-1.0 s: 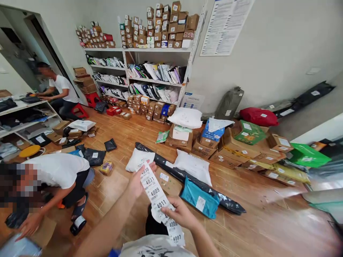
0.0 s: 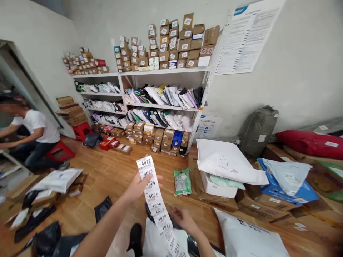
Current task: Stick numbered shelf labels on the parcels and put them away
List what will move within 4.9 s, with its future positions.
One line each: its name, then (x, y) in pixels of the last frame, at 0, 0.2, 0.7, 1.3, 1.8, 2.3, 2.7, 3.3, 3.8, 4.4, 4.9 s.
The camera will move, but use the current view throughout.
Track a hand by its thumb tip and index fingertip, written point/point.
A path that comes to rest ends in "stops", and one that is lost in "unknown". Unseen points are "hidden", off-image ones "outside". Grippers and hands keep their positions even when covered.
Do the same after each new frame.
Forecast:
strip of numbered labels: (155, 203) (141, 172) (138, 131) (166, 108) (174, 94) (179, 82) (182, 73) (187, 75) (186, 75) (184, 72) (185, 75)
number label 4022: (145, 163) (141, 149) (142, 122) (169, 98) (181, 88) (196, 52) (193, 56) stops
number label 4023: (147, 173) (141, 156) (139, 126) (169, 103) (176, 91) (181, 77) (186, 66) (193, 51) (191, 53) (197, 44) (196, 46)
number label 4024: (150, 184) (141, 165) (137, 130) (167, 105) (174, 93) (179, 79) (183, 69) (191, 57) stops
number label 4025: (153, 197) (141, 173) (136, 133) (166, 108) (173, 96) (178, 83) (182, 73) (191, 61) (189, 62) stops
number label 4026: hidden hidden hidden (165, 110) hidden hidden hidden (190, 66) (188, 66) stops
left hand: (154, 175)/(154, 172) (144, 156)/(147, 156) (139, 123)/(140, 127) (169, 102)/(170, 104) (175, 88)/(174, 90) unknown
right hand: (165, 201)/(164, 196) (154, 163)/(156, 156) (142, 127)/(141, 121) (170, 101)/(168, 101) (182, 86)/(183, 88) (195, 55)/(195, 55) (186, 65)/(186, 64) (192, 51)/(192, 51) (190, 51)/(191, 51) (195, 45)/(198, 40) (187, 59)/(189, 58)

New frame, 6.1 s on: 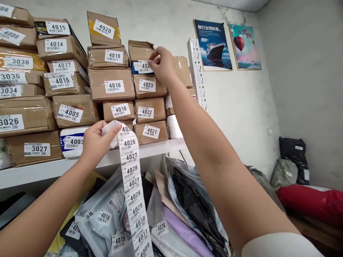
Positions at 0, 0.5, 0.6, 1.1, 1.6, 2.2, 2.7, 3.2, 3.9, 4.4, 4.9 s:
strip of numbered labels: (133, 189) (136, 189) (136, 189) (140, 194) (142, 199) (143, 200) (151, 200) (134, 184) (120, 197) (121, 224) (127, 216)
small worn cardboard box (4025): (140, 51) (140, 51) (140, 51) (140, 51) (140, 51) (140, 51) (140, 51) (140, 51) (138, 54) (149, 35) (172, 56)
number label 4025: (126, 130) (131, 133) (131, 133) (132, 132) (134, 124) (143, 125) (144, 44) (142, 56) (148, 55) (154, 54) (176, 80)
number label 4026: (129, 143) (133, 147) (133, 147) (135, 147) (137, 141) (143, 139) (146, 141) (127, 140) (114, 143) (116, 154) (124, 150)
number label 4027: (130, 157) (134, 161) (134, 162) (137, 163) (137, 159) (142, 156) hidden hidden hidden hidden hidden
number label 4028: (131, 171) (135, 176) (135, 177) (138, 178) (138, 178) (142, 173) hidden hidden hidden hidden hidden
left hand: (122, 127)/(106, 137) (126, 129)/(111, 139) (127, 129)/(111, 139) (126, 128)/(110, 139) (130, 117)/(116, 134) (140, 121)/(138, 131) (149, 146)/(143, 148) (132, 149)/(126, 154) (119, 152)/(114, 157) (119, 166)/(117, 164) (121, 156)/(114, 160)
right hand: (142, 61)/(148, 61) (142, 71)/(149, 55) (138, 69)/(149, 56) (144, 74)/(156, 68) (138, 126)/(138, 125) (146, 123)/(149, 121) (151, 45)/(149, 46) (142, 52)/(146, 32) (130, 58)/(142, 50) (138, 65)/(149, 47) (156, 92)/(172, 73)

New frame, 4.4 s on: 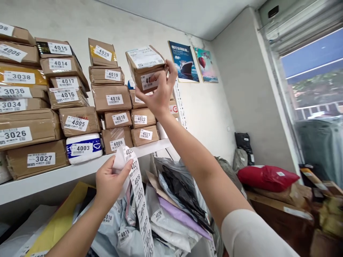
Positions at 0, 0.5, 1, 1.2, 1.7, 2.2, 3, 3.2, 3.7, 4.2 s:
strip of numbered labels: (139, 200) (136, 203) (135, 201) (134, 200) (131, 192) (129, 199) (187, 193) (188, 183) (190, 183) (195, 176)
small worn cardboard box (4025): (147, 69) (164, 86) (167, 110) (164, 110) (138, 66) (136, 71) stops
number label 4025: (150, 81) (167, 100) (154, 83) (150, 77) (141, 65) (136, 72) stops
number label 4026: (129, 152) (127, 151) (128, 152) (128, 153) (128, 155) (128, 152) (170, 139) (172, 131) stops
number label 4027: hidden hidden (129, 162) (129, 162) (128, 165) (129, 163) (174, 148) (178, 151) (177, 146) (175, 139)
number label 4028: hidden hidden (130, 172) (130, 172) (129, 174) (129, 174) (176, 158) (180, 160) (179, 156) (176, 149)
left hand: (131, 161)/(127, 161) (125, 156)/(118, 161) (125, 157)/(118, 164) (125, 158)/(118, 165) (125, 161)/(117, 168) (124, 158)/(118, 169) (172, 154)/(166, 153) (174, 156)/(172, 157) (172, 151)/(170, 152) (176, 139)/(173, 140)
right hand: (138, 86)/(147, 76) (154, 106)/(164, 95) (156, 133)/(172, 134) (154, 131)/(169, 130) (133, 68)/(145, 62) (125, 130)/(125, 120) (172, 135)/(173, 136) (173, 129)/(175, 127) (179, 141)/(176, 137) (178, 138)/(178, 136)

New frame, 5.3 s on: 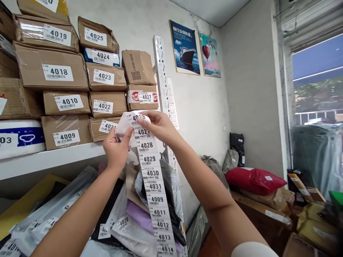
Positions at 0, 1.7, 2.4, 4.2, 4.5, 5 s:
strip of numbered labels: (153, 182) (126, 177) (117, 184) (118, 184) (121, 184) (118, 189)
brown cardboard box with QR print (4028): (138, 68) (136, 66) (140, 53) (139, 72) stops
number label 4028: (138, 118) (158, 40) hidden (160, 44) (145, 74) (146, 75)
left hand: (133, 128)/(128, 133) (125, 128)/(120, 128) (116, 133)/(111, 133) (118, 139)/(113, 140) (121, 140)/(117, 139) (115, 143)/(110, 143)
right hand: (138, 116)/(139, 113) (132, 70)/(153, 47) (146, 65)/(163, 26) (160, 42)/(159, 41) (143, 71)/(149, 68) (145, 69)/(151, 63)

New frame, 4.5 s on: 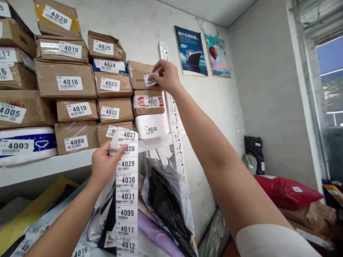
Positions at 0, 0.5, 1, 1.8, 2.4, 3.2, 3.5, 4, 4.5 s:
strip of numbered labels: (127, 191) (124, 196) outside outside outside outside outside outside outside
purple mailer bag: (156, 232) (156, 232) (156, 232) (156, 232) (146, 212) (156, 196) (158, 195) (160, 196) (158, 200)
tan flat mailer: hidden hidden hidden (138, 193) (149, 185) (152, 186) (151, 184) (150, 183) (143, 190)
left hand: (127, 145)/(123, 145) (122, 149)/(117, 148) (134, 211)/(138, 208) (130, 220)/(136, 214) (142, 212)/(153, 197) (143, 219)/(149, 215) (143, 218)/(148, 216) (143, 216)/(150, 216) (149, 215)/(151, 210)
right hand: (149, 76)/(155, 73) (151, 75)/(157, 68) (137, 212)/(136, 206) outside outside (177, 226)/(174, 222) (179, 226)/(174, 225) (177, 226)/(174, 225) (167, 231)/(164, 231)

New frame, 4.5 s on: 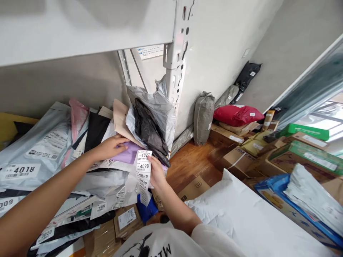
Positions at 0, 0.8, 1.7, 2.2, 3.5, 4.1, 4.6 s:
strip of numbered labels: (143, 176) (121, 186) (123, 188) (121, 179) (136, 182) (132, 184) (128, 184)
purple mailer bag: (128, 153) (121, 159) stops
tan flat mailer: (123, 123) (123, 123) (113, 124) (114, 121) stops
left hand: (128, 147)/(132, 141) (122, 151)/(126, 147) (113, 147)/(118, 149) (118, 139)/(113, 141) (128, 142)/(125, 144) stops
right hand: (147, 156)/(144, 155) (122, 158)/(126, 164) (116, 154)/(117, 152) (112, 147)/(118, 149) (128, 151)/(128, 149) (127, 151)/(132, 157) (126, 156)/(129, 159)

